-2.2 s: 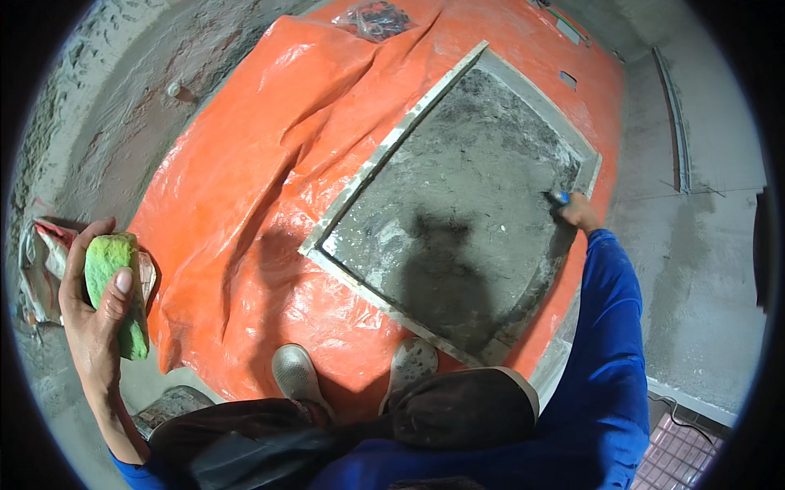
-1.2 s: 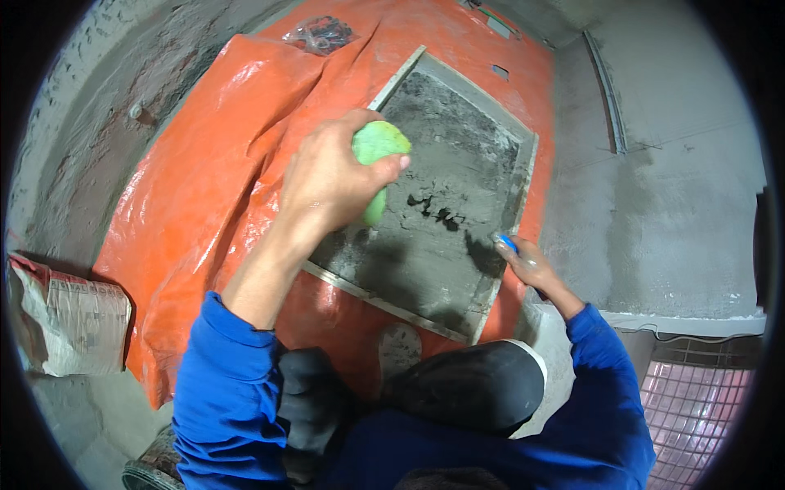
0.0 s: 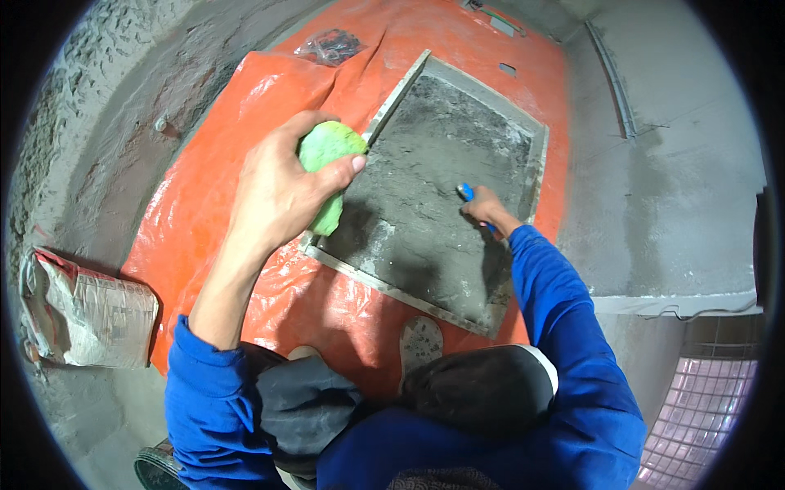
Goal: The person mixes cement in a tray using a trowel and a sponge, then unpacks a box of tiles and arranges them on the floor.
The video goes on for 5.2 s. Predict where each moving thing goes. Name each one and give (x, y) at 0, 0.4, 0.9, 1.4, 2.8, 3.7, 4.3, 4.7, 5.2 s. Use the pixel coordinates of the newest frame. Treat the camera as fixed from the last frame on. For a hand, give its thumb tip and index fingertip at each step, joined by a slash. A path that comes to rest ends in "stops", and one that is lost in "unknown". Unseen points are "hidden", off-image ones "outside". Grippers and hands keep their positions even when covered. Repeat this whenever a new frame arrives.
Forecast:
green sponge: (330, 163) (380, 140) (370, 134) (346, 145) (320, 145) (298, 152) (287, 154) (291, 144) (202, 158)
blue-handled trowel: (464, 190) (498, 189) (466, 206) (626, 85) (527, 154) (517, 109) (504, 100) (524, 153) (486, 235)
left hand: (357, 165)/(332, 137) (395, 147)/(368, 112) (382, 140)/(356, 110) (365, 147)/(345, 118) (348, 143)/(322, 116) (323, 148)/(297, 123) (317, 148)/(288, 124) (329, 141)/(301, 115) (221, 150)/(186, 136)
right hand: (467, 207)/(476, 212) (530, 200)/(526, 188) (459, 206)/(482, 219) (628, 116)/(639, 113) (515, 172)/(525, 171) (508, 142)/(511, 142) (494, 143)/(495, 139) (505, 188)/(509, 176) (471, 226)/(471, 236)

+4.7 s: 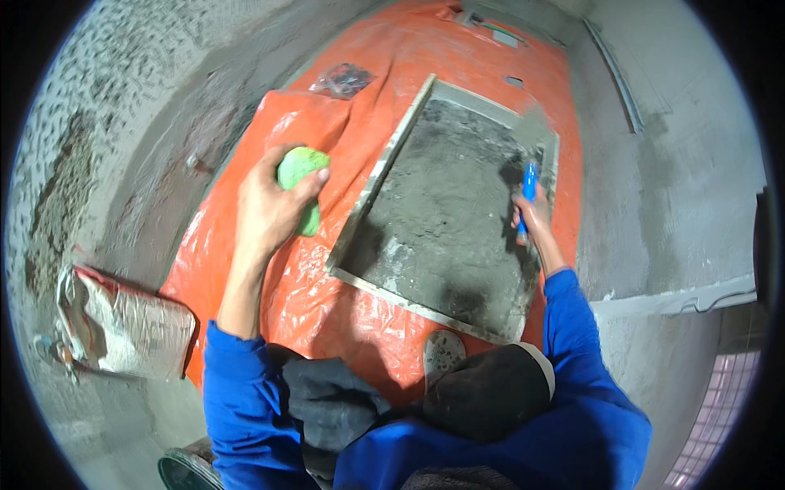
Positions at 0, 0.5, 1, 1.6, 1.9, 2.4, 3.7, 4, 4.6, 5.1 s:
green sponge: (303, 178) (251, 171) outside (214, 488) (214, 463) (237, 479) (254, 478) (248, 461) outside outside
blue-handled trowel: (531, 164) (504, 244) (510, 240) (498, 255) stops
left hand: (333, 174)/(310, 153) (244, 186)/(216, 175) outside (219, 487)/(201, 482) (221, 463)/(205, 461) (246, 488)/(228, 470) (266, 480)/(253, 472) (253, 471)/(243, 463) (189, 486)/(197, 487) outside
right hand: (516, 200)/(520, 188) (487, 241)/(488, 251) (499, 242)/(502, 248) (525, 199)/(525, 198) (215, 164)/(224, 163) (201, 475)/(204, 471) (251, 454)/(250, 451) (241, 454)/(241, 454) outside/(214, 489) (230, 481)/(228, 480)

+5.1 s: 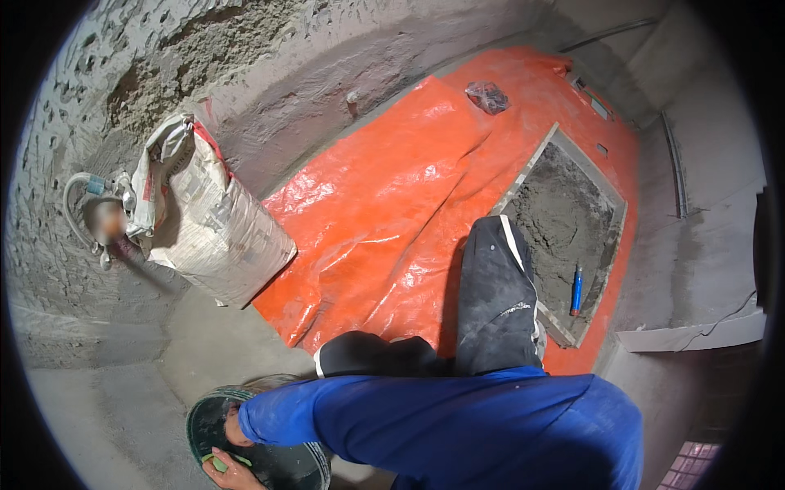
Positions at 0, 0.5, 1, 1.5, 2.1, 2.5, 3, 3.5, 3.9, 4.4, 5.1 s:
green sponge: (223, 462) (227, 423) hidden hidden hidden hidden hidden hidden hidden hidden hidden
left hand: (216, 449)/(215, 454) (169, 443)/(170, 448) (298, 253)/(281, 213) (266, 377)/(244, 316) (241, 186)/(249, 173) (296, 223)/(305, 211) (613, 439)/(642, 425) outside outside outside outside
right hand: (253, 438)/(249, 437) (204, 341)/(179, 341) (534, 262)/(523, 251) (596, 320)/(591, 329) outside outside outside outside outside outside outside

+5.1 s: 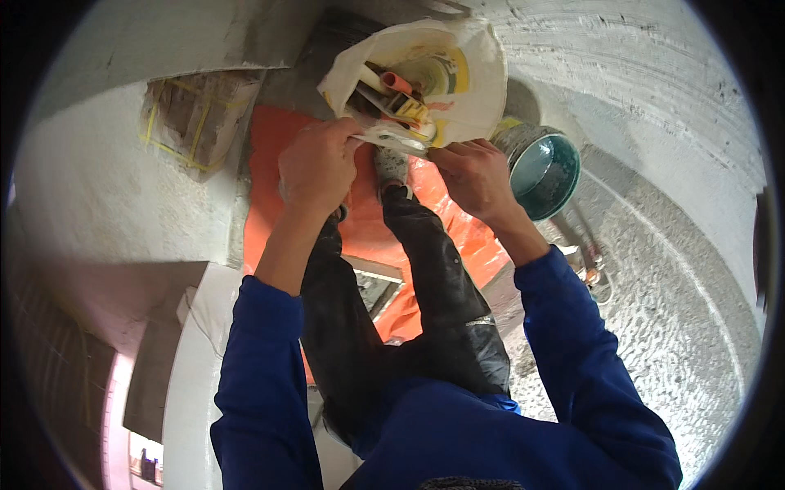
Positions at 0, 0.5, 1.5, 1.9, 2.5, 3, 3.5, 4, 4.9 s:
white woven sack with yellow and green print: (420, 86) (371, 103) (362, 126) (364, 124) (377, 123) (396, 102) (361, 59) stops
orange and black utility knife: hidden hidden hidden hidden hidden (422, 91) (438, 284) (351, 333) (202, 332)
left hand: (354, 137)/(355, 129) (348, 128)/(332, 126) (343, 158)/(331, 162) (350, 143)/(339, 148) (353, 137)/(340, 147) (363, 108)/(346, 117) (327, 149)/(322, 112) (318, 318)/(322, 287) (211, 338)/(223, 301)
right hand: (441, 169)/(436, 161) (407, 132)/(400, 130) (362, 83)/(363, 78) (376, 84)/(377, 82) (397, 87)/(399, 86) (448, 101)/(440, 90) (475, 270)/(464, 267) (358, 334)/(363, 304) (202, 347)/(204, 336)

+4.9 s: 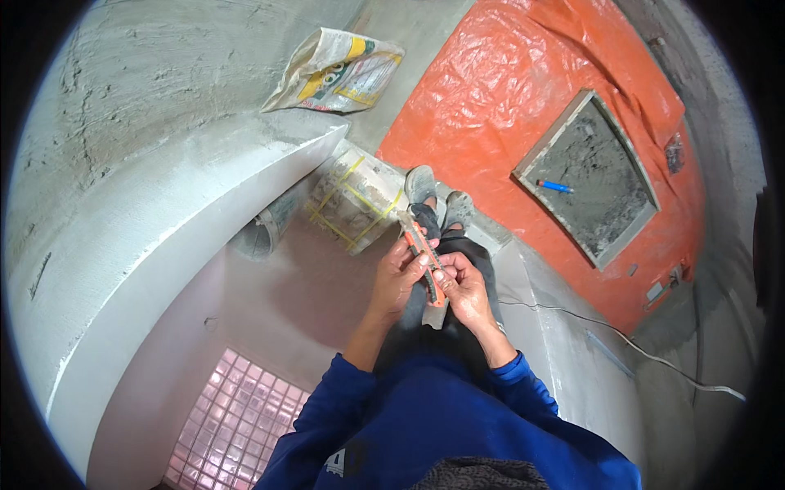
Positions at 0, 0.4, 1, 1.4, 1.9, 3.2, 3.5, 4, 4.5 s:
orange and black utility knife: (423, 260) (459, 270) (489, 287) (492, 295) (434, 324) (409, 252) (398, 234) (382, 188) (385, 248)
yellow packing strap: (364, 198) (364, 198) (364, 198) (364, 198) (364, 198) (376, 191) (377, 188) (375, 183) (351, 186)
left hand: (426, 254)/(420, 225) (465, 283)/(457, 257) (389, 296)/(383, 284) (359, 273)/(357, 260) (338, 217)/(346, 204) (370, 182)/(370, 175) (370, 180)/(373, 171) (373, 175)/(375, 170) (349, 179)/(351, 175)
right hand: (435, 272)/(433, 264) (457, 289)/(451, 267) (491, 297)/(490, 278) (492, 301)/(489, 287) (437, 318)/(444, 309) (402, 249)/(406, 244) (393, 234)/(398, 229) (380, 195)/(387, 190) (381, 250)/(389, 248)

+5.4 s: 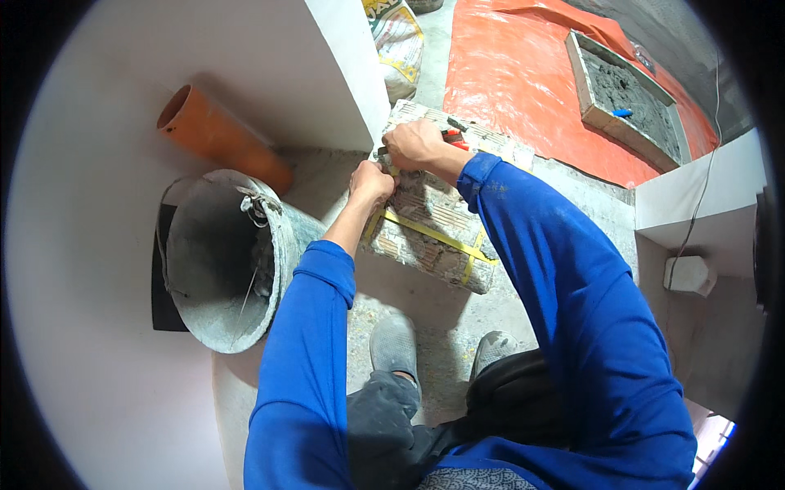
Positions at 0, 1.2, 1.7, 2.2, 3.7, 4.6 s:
orange and black utility knife: (423, 145) (534, 206) (511, 218) (482, 219) (521, 274) (480, 312)
yellow packing strap: (388, 181) (383, 202) (398, 177) stops
yellow packing strap: (429, 232) (429, 232) (424, 231) (425, 229) (426, 233) (344, 187)
left hand: (395, 182)/(386, 180) (386, 214)/(382, 207) (396, 233)/(400, 217) (403, 226)/(405, 215) (406, 226)/(408, 220) (358, 188)/(353, 189)
right hand: (396, 151)/(399, 147) (520, 201)/(521, 202) (505, 219)/(510, 219) (464, 218)/(472, 217) (500, 275)/(507, 276) (458, 315)/(460, 310)

